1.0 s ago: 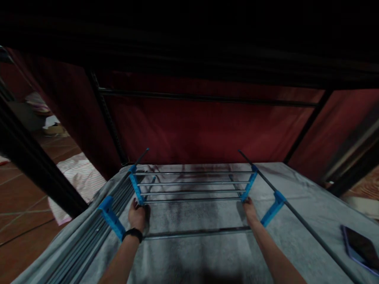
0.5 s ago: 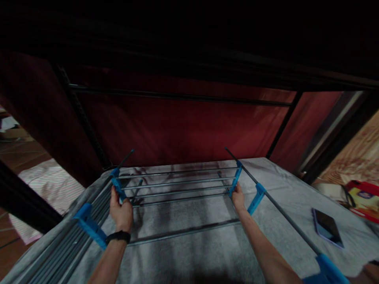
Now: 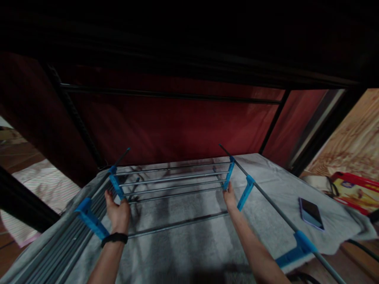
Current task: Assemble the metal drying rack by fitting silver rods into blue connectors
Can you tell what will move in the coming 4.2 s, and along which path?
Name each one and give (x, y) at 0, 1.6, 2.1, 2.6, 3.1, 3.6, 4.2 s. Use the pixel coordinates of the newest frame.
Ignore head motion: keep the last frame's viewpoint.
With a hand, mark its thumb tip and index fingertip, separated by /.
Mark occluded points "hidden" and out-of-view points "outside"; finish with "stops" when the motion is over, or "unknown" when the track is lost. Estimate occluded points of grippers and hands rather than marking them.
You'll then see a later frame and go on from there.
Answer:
metal rack frame with blue connectors: (179, 201) (184, 222) (184, 222) (181, 220) (185, 219) (188, 218) (186, 220)
left hand: (126, 198)/(112, 189) (110, 252)/(108, 247) (110, 252)/(108, 247) (113, 248)/(104, 242) (130, 235)/(129, 225) unknown
right hand: (224, 191)/(227, 182) (239, 222)/(238, 214) unknown

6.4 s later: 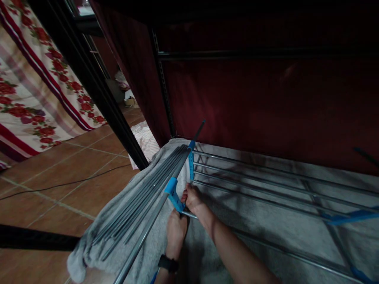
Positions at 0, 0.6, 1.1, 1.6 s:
metal rack frame with blue connectors: (258, 233) (263, 237) (256, 233) (251, 228)
left hand: (182, 215)/(186, 208) (183, 218)/(182, 211) (181, 213)/(181, 210) (181, 221)/(182, 218)
right hand: (185, 180)/(187, 190) (187, 181)/(189, 190) (182, 184)/(187, 191) (229, 192)/(223, 188)

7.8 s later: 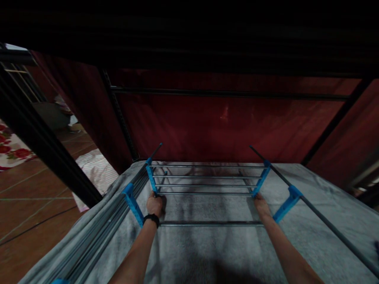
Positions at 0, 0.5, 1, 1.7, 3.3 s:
left hand: (159, 198)/(158, 193) (160, 198)/(159, 193) (160, 201)/(159, 193) (162, 235)/(167, 225) (146, 229)/(149, 218)

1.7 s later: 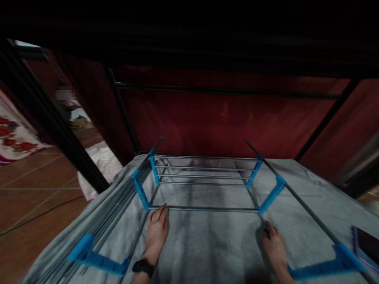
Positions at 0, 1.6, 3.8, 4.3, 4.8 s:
left hand: (163, 217)/(168, 210) (149, 214)/(151, 205) unknown
right hand: (263, 231)/(264, 222) (259, 214)/(262, 208) unknown

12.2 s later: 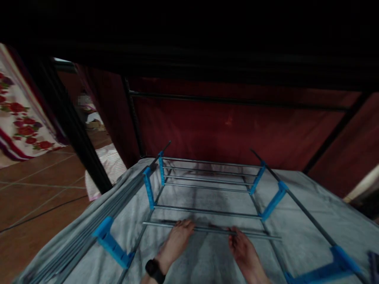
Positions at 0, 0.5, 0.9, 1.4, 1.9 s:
silver metal rod: (211, 230) (198, 218) (198, 212) (199, 209) (198, 207)
left hand: (189, 231)/(196, 231) (189, 221)/(192, 219) (193, 214)/(195, 213) (194, 210)/(197, 210) (195, 206)/(198, 206)
right hand: (236, 232)/(235, 230) (242, 211)/(240, 212) (246, 207)/(243, 208) (244, 205)/(244, 207) (252, 214)/(251, 214)

